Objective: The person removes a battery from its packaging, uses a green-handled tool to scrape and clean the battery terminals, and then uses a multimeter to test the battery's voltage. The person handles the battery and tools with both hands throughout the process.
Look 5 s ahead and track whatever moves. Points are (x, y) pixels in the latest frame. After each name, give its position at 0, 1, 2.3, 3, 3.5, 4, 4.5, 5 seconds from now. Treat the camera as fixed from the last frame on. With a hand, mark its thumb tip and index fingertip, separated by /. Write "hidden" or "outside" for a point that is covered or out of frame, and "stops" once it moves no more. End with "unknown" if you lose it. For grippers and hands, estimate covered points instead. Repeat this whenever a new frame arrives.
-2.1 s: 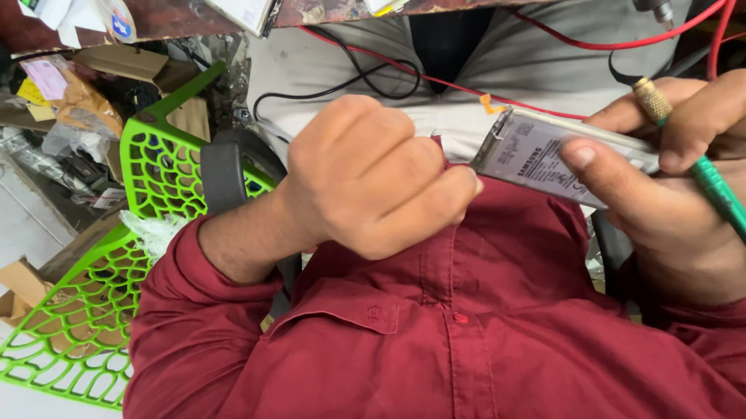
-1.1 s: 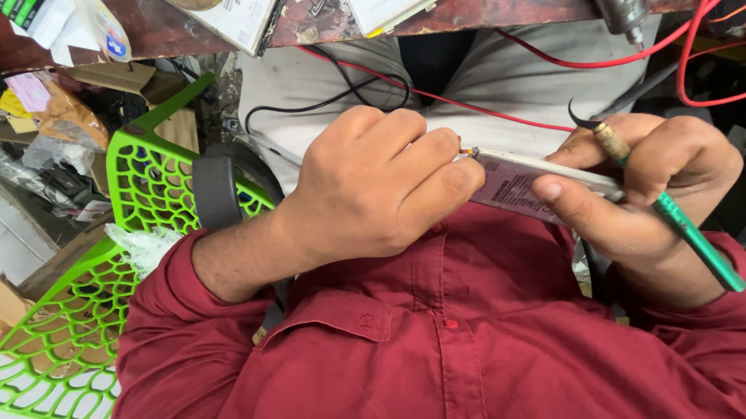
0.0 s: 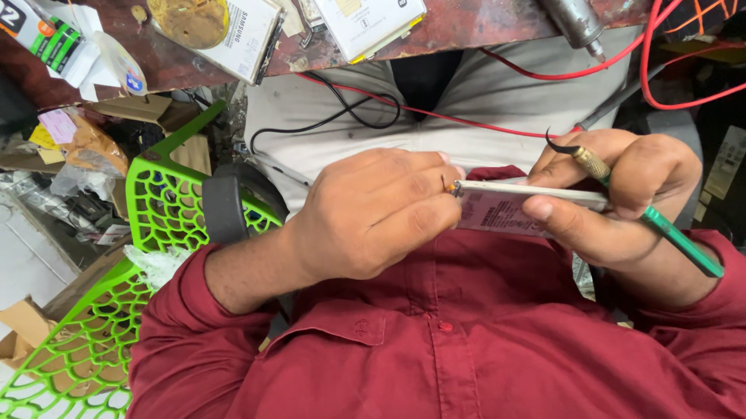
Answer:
silver Samsung phone battery: (519, 205) (435, 179) (423, 182) (429, 165) (411, 138) (449, 164) (443, 162) (451, 177)
green-handled hooked blade tool: (647, 213) (568, 248) (515, 250) (518, 257) (576, 242) (547, 217) (511, 235) (528, 230)
left hand: (448, 216)/(448, 204) (415, 191)/(414, 160) (427, 186)/(423, 162) (431, 180)/(421, 155) (417, 158)/(415, 132) (440, 170)/(421, 136) (435, 171)/(420, 152) (413, 146)/(404, 136)
right hand: (538, 204)/(622, 197) (528, 208)/(542, 185) (465, 217)/(472, 210) (471, 217)/(477, 210) (521, 184)/(533, 179) (463, 194)/(517, 189) (446, 186)/(496, 209) (454, 190)/(503, 204)

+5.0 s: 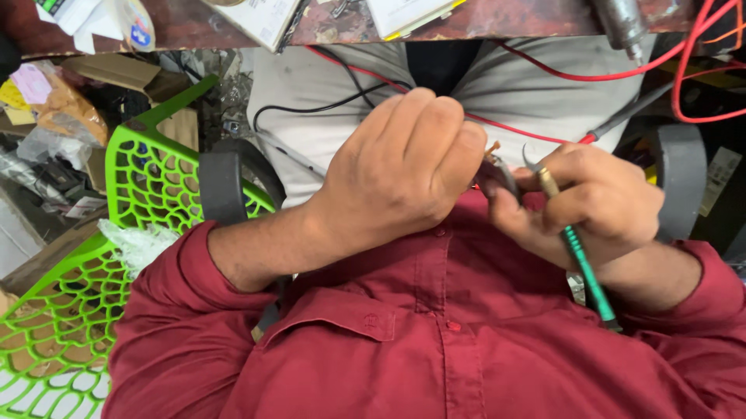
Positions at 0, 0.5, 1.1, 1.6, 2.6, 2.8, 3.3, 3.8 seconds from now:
silver Samsung phone battery: (498, 177) (519, 167) (518, 163) (541, 170) (526, 171) (528, 170) (489, 155) (479, 163)
green-handled hooked blade tool: (571, 239) (616, 225) (576, 236) (631, 235) (631, 227) (634, 216) (609, 200) (598, 199)
scrap of clear tape: hidden hidden hidden hidden (525, 122) (519, 121) (496, 125) (473, 137)
left hand: (463, 141)/(458, 130) (499, 153)/(492, 121) (497, 133)/(505, 118) (532, 151)/(535, 114) (497, 105)/(490, 79) (514, 154)/(513, 90) (471, 122)/(456, 126) (451, 114)/(453, 110)
right hand: (492, 191)/(548, 209) (523, 182)/(592, 195) (494, 186)/(568, 208) (538, 185)/(610, 201) (531, 187)/(604, 198) (537, 183)/(610, 189) (516, 169)/(582, 174) (508, 170)/(573, 172)

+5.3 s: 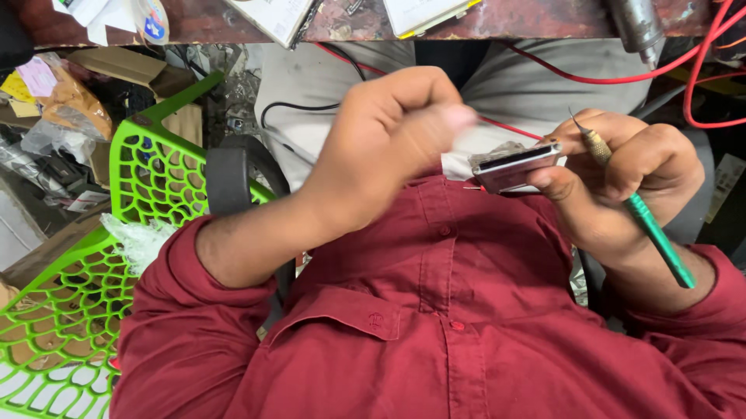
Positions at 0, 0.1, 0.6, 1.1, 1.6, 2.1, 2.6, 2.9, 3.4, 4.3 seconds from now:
silver Samsung phone battery: (515, 168) (523, 171) (508, 188) (499, 250) (554, 182) outside (627, 52) (529, 171) (478, 54) (536, 49)
green-handled hooked blade tool: (636, 206) (645, 206) (632, 215) (620, 282) (684, 249) outside outside (705, 266) outside (694, 159)
scrap of clear tape: (501, 151) (502, 155) (509, 175) (507, 121) hidden hidden hidden hidden hidden hidden
left hand: (466, 128)/(454, 144) (491, 153)/(479, 155) (498, 170)/(481, 183) (494, 112)/(508, 116) (520, 147)/(497, 162) (521, 173)/(533, 170) (459, 248)/(493, 218) (521, 240)/(515, 135) (465, 154)/(454, 121) outside/(386, 34)
right hand: (544, 175)/(614, 176) (549, 175)/(619, 178) (544, 186)/(605, 191) (547, 236)/(600, 244) (622, 188)/(681, 216) outside (713, 36)/outside (608, 215)/(661, 214) (637, 119)/(741, 116) (582, 91)/(668, 114)

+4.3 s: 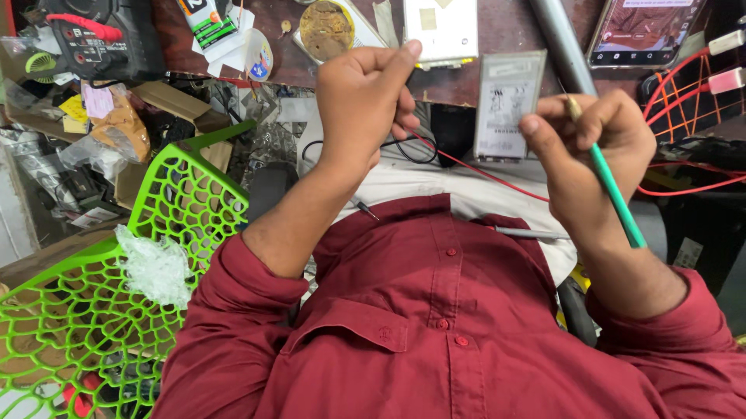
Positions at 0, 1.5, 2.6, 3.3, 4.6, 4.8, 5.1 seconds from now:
silver Samsung phone battery: (508, 105) (437, 47) stops
green-handled hooked blade tool: (606, 175) (569, 158) (496, 60) stops
red and grey multimeter probe: (525, 233) (525, 233) (493, 234) (488, 167) (470, 158) stops
black and grey multimeter probe: (359, 205) hidden (356, 204) (399, 175) (408, 142) stops
left hand: (413, 48)/(412, 76) (419, 185)/(398, 170) (357, 205)/(357, 196) (415, 117)/(427, 111) (425, 84)/(437, 83) stops
right hand: (531, 120)/(580, 135) (510, 53)/(518, 77) (506, 236)/(505, 218) (491, 138)/(465, 137) (457, 82)/(443, 81) (454, 83)/(441, 80) (451, 88)/(440, 83)

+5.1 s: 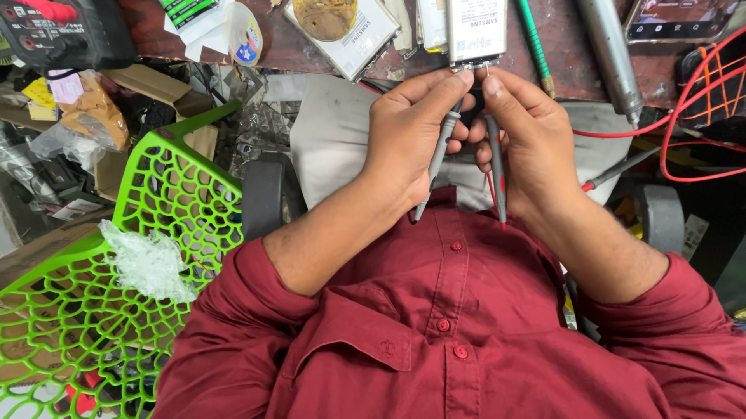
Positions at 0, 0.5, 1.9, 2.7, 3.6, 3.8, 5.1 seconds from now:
red and grey multimeter probe: (494, 151) (492, 156) (487, 173) stops
black and grey multimeter probe: (442, 148) (447, 145) (433, 164) (445, 157) stops
left hand: (460, 77)/(469, 79) (466, 73)/(472, 80) (450, 97)/(458, 105) (461, 98)/(468, 104) (462, 101)/(470, 108) (460, 100)/(469, 105) (459, 98)/(469, 93)
right hand: (493, 83)/(475, 74) (489, 82)/(475, 71) (476, 109)/(460, 95) (480, 109)/(468, 94) (484, 112)/(473, 96) (483, 110)/(472, 95) (484, 102)/(473, 88)

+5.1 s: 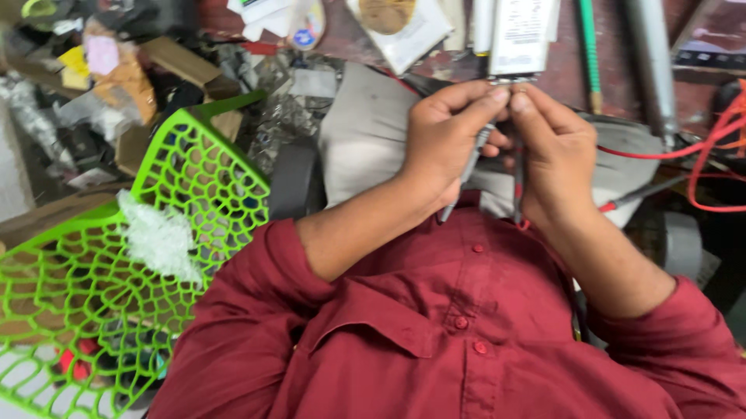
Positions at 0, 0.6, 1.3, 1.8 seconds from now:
red and grey multimeter probe: (519, 169) (542, 241) (539, 275) (517, 203)
black and grey multimeter probe: (474, 157) (507, 222) (474, 219) (453, 218)
left hand: (498, 94)/(507, 92) (509, 196)/(520, 194) (500, 202)/(510, 193) (472, 157)/(478, 151)
right hand: (522, 100)/(512, 87) (532, 244)/(549, 226) (527, 268)/(540, 253) (517, 218)/(547, 163)

